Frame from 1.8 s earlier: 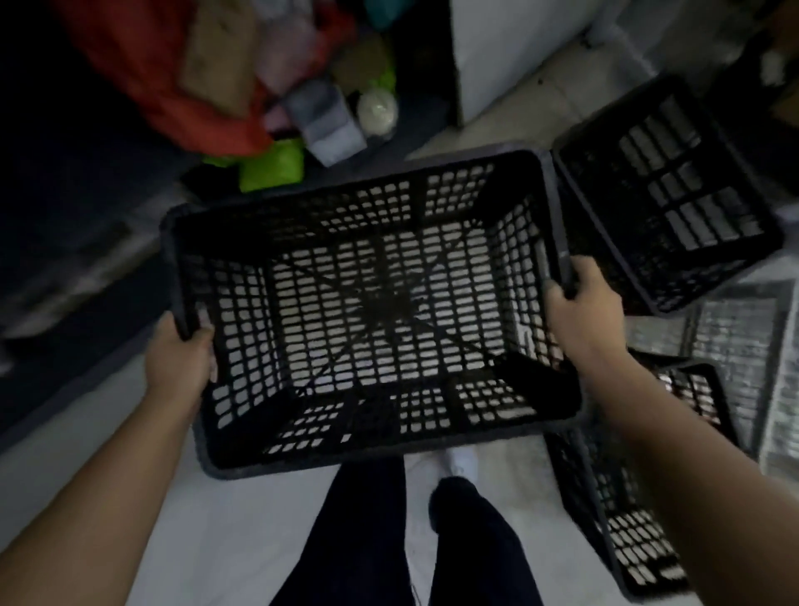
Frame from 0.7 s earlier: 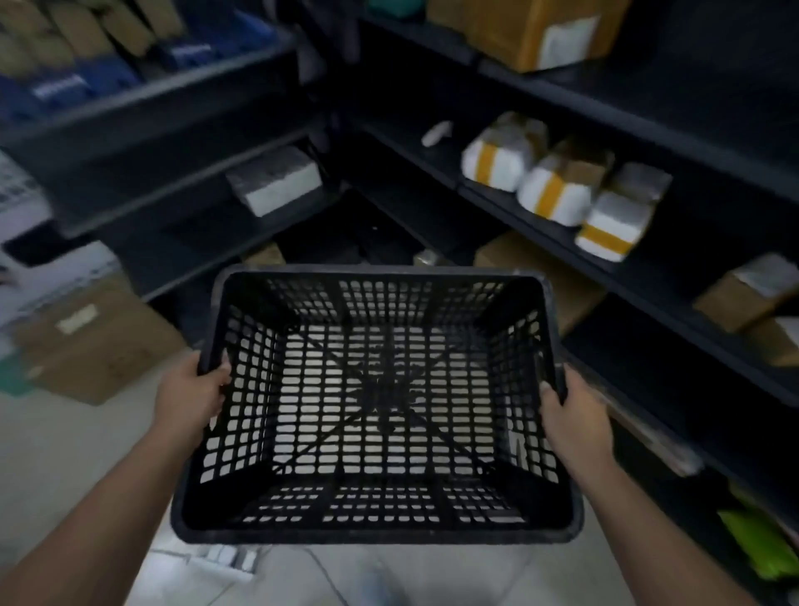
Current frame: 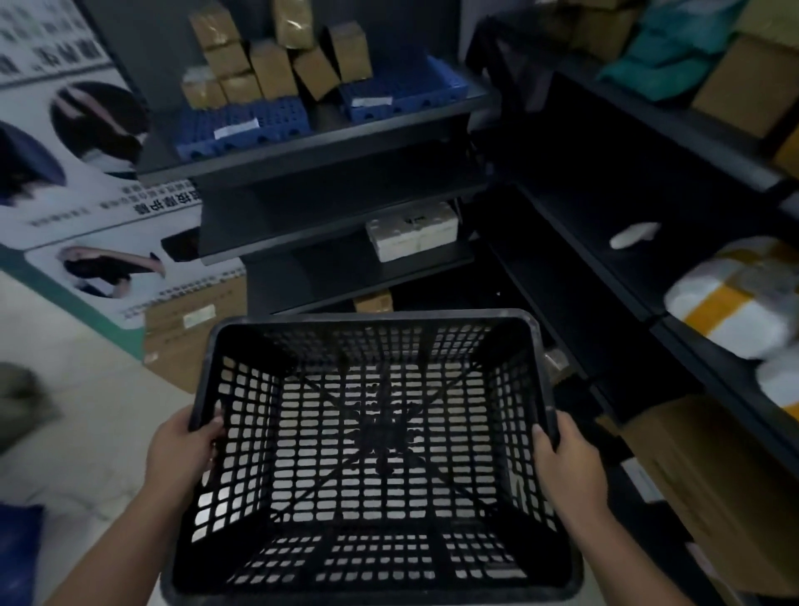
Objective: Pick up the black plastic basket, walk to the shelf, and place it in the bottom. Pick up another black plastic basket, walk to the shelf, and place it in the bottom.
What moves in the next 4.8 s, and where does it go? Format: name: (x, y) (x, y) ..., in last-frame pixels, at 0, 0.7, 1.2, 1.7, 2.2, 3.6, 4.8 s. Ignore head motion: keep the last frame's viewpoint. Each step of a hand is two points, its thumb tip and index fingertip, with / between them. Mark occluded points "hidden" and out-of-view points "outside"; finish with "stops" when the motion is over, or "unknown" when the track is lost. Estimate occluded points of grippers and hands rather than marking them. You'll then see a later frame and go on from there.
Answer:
black plastic basket: (377, 447) (333, 388) (372, 396) (381, 400) stops
left hand: (218, 420)/(222, 412) (230, 381)/(231, 382) (301, 399)/(303, 401) (321, 404)/(320, 407) (331, 357)/(316, 347) unknown
right hand: (537, 425)/(537, 420) (418, 348)/(426, 347) (431, 363)/(436, 362) (433, 368)/(439, 367) (400, 338)/(411, 320) unknown

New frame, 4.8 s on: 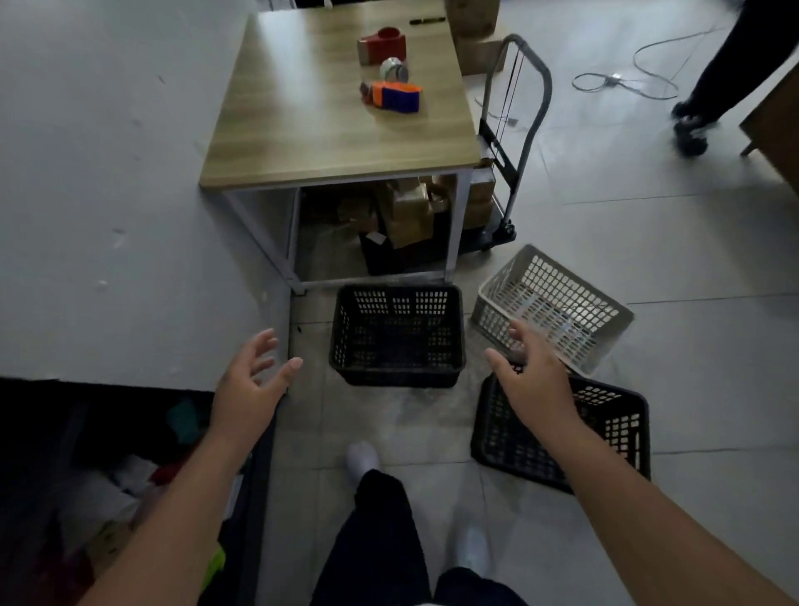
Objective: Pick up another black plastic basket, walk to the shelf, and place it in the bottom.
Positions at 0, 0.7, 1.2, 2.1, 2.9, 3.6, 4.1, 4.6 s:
black plastic basket: (397, 334) (397, 334) (396, 331) (298, 379) outside hidden hidden hidden
left hand: (295, 358)/(273, 330) (343, 330)/(325, 325) (335, 338)/(330, 331) (162, 507)/(154, 488) unknown
right hand: (489, 347)/(508, 317) (453, 325)/(469, 314) (458, 330)/(466, 318) (409, 300)/(403, 268) outside unknown

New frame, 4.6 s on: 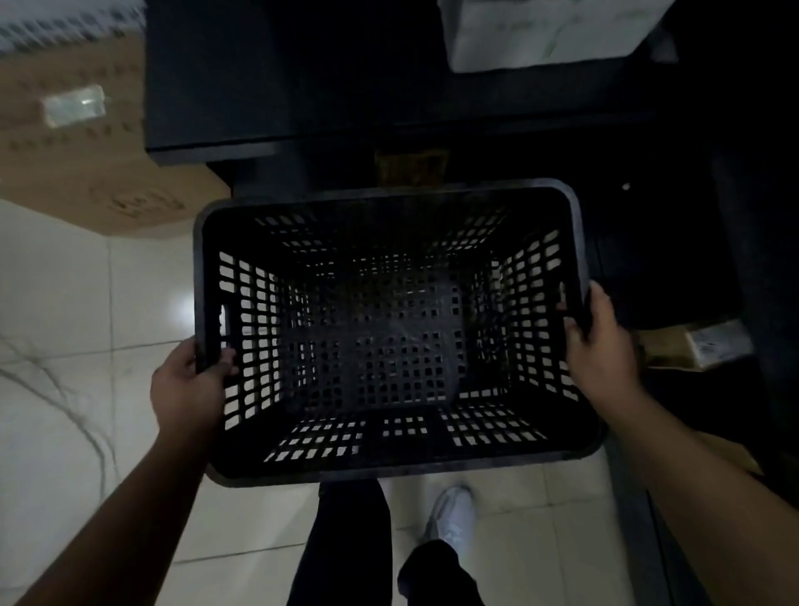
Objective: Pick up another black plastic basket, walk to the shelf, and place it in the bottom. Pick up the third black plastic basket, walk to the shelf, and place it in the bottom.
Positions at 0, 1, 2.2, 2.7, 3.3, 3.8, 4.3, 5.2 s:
left hand: (228, 351)/(224, 342) (245, 343)/(242, 337) (248, 342)/(213, 310) (525, 121)/outside unknown
right hand: (570, 318)/(586, 281) (542, 307)/(557, 273) (549, 294)/(582, 256) outside unknown

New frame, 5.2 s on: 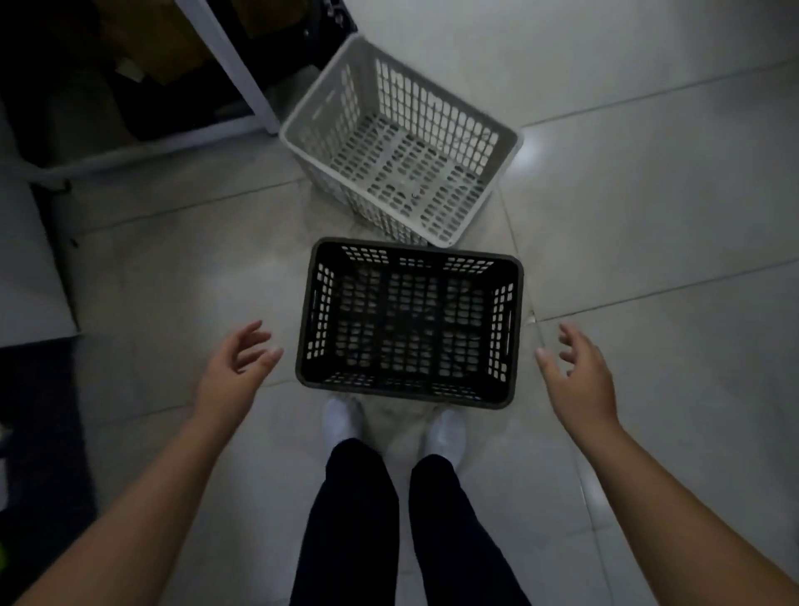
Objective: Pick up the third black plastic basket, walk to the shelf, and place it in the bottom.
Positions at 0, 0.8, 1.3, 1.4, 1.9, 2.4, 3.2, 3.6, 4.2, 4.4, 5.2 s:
black plastic basket: (411, 322) (401, 320) (196, 446) (48, 531) hidden hidden hidden hidden outside outside outside
left hand: (274, 355)/(263, 328) (283, 317)/(280, 303) outside outside unknown
right hand: (540, 349)/(561, 322) (518, 321)/(523, 313) (446, 291)/(445, 277) (350, 295)/(352, 277) unknown

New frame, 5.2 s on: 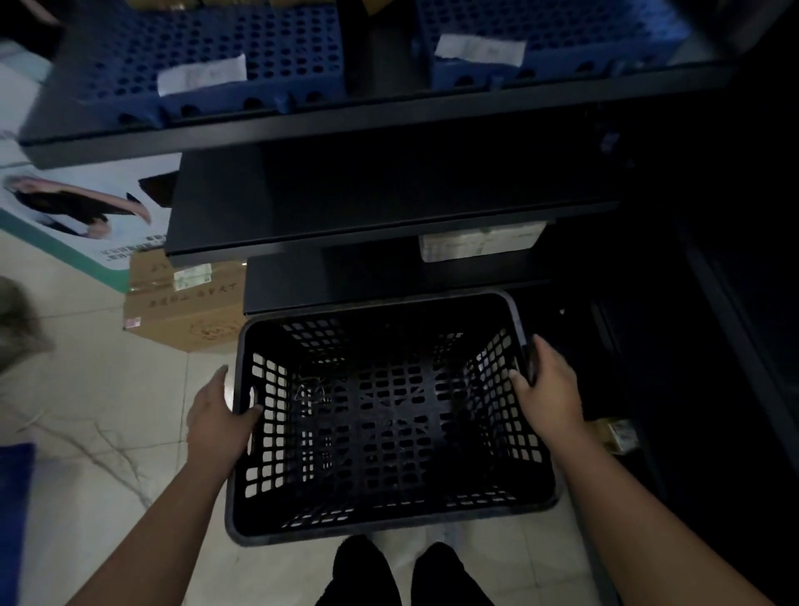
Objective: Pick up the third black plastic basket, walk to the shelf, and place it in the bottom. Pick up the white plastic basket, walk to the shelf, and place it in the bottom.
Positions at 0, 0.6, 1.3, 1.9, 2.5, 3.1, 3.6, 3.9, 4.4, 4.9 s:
black plastic basket: (388, 416) (399, 475) stops
left hand: (259, 410)/(226, 374) (513, 480)/(528, 393) unknown
right hand: (513, 373)/(537, 341) outside unknown

